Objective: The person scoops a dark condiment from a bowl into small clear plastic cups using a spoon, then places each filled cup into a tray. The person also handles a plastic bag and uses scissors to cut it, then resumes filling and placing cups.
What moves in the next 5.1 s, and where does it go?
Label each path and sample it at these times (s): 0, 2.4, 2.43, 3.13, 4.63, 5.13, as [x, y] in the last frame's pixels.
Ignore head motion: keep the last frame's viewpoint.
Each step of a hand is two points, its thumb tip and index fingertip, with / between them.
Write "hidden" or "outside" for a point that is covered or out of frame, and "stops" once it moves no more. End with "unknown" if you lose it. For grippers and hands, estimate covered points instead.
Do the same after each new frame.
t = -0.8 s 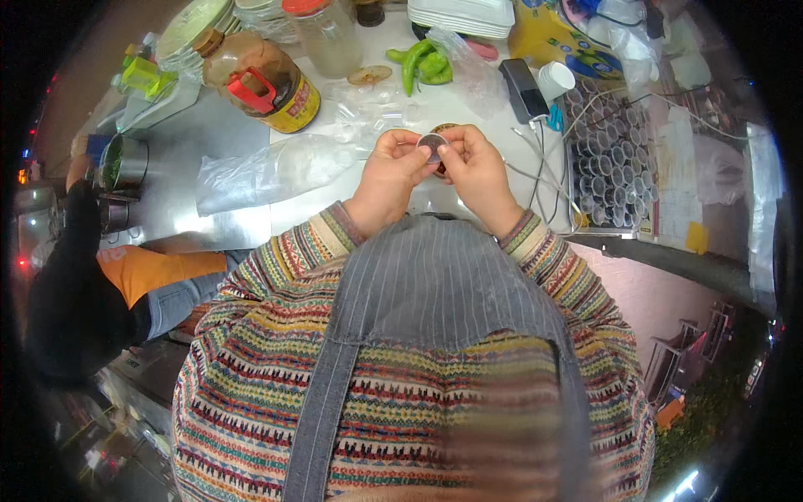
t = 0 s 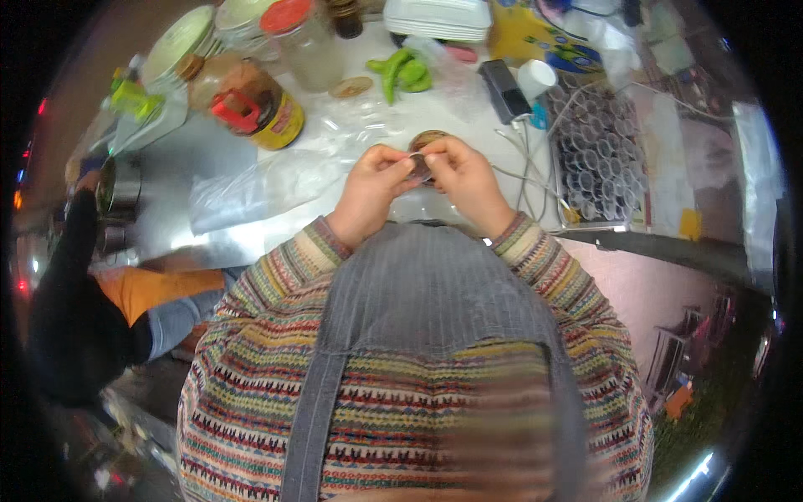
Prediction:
small clear plastic sauce cup with lid: hidden [410, 123] [409, 119] [395, 103] [401, 175] [400, 173]
small metal spoon: hidden [453, 153] [453, 153] [453, 153] [430, 149] [434, 155]
left hand: [407, 159]/[405, 156] [343, 154]/[349, 151] [343, 156]/[350, 152] [364, 153]/[371, 148] [400, 178]/[406, 169] [400, 175]/[406, 167]
right hand: [429, 159]/[425, 157] [421, 126]/[418, 116] [413, 124]/[410, 113] [404, 102]/[403, 96] [436, 156]/[431, 150] [444, 162]/[440, 158]

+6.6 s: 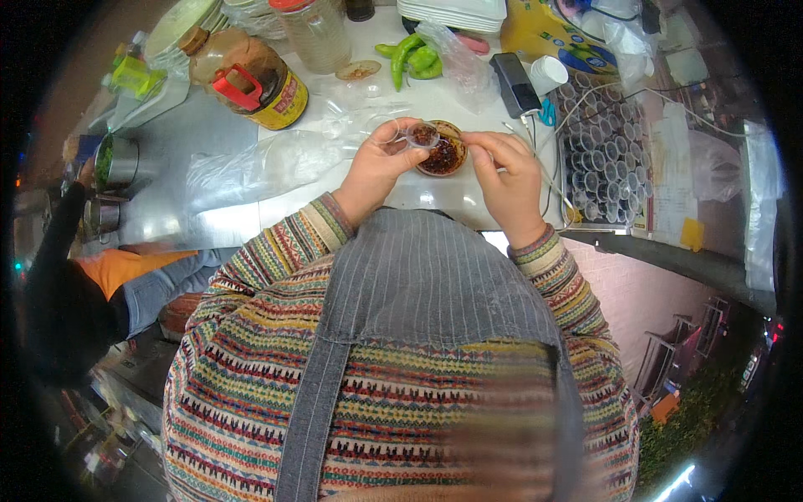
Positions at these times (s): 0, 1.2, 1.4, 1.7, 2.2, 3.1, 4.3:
small clear plastic sauce cup with lid: [423, 136] [405, 152] [405, 152] [406, 151] [402, 147] [423, 142] [440, 149]
left hand: [425, 152]/[424, 123] [405, 163]/[402, 144] [407, 163]/[404, 145] [408, 163]/[405, 144] [405, 161]/[402, 139] [427, 160]/[427, 126] [409, 146]/[427, 139]
right hand: [476, 147]/[469, 135] [451, 151]/[447, 147] [450, 146]/[447, 146] [443, 148]/[445, 152] [474, 140]/[465, 141] [491, 154]/[483, 142] [437, 168]/[437, 137]

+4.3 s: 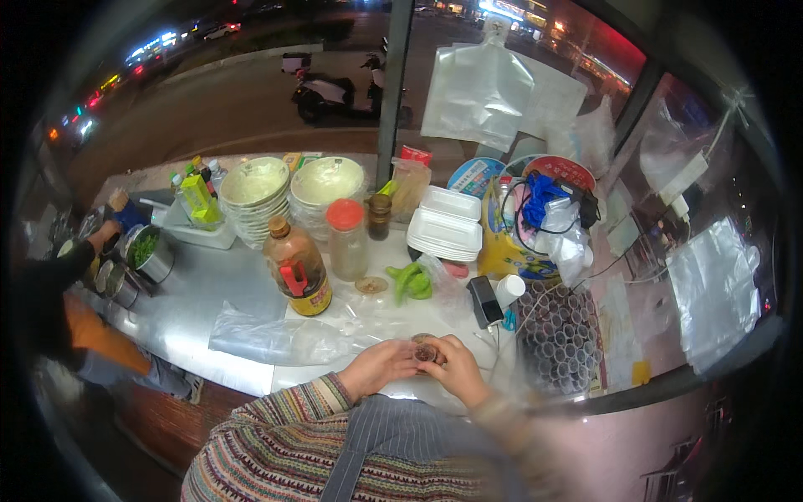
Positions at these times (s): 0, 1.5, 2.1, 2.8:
small clear plastic sauce cup with lid: [425, 353] [400, 355] [395, 358] [395, 344]
left hand: [404, 349]/[416, 345] [397, 351]/[397, 344] [395, 346]/[394, 344] [385, 337]/[388, 333]
right hand: [423, 366]/[424, 344] [405, 350]/[407, 347] [406, 347]/[407, 348] [402, 349]/[403, 338]

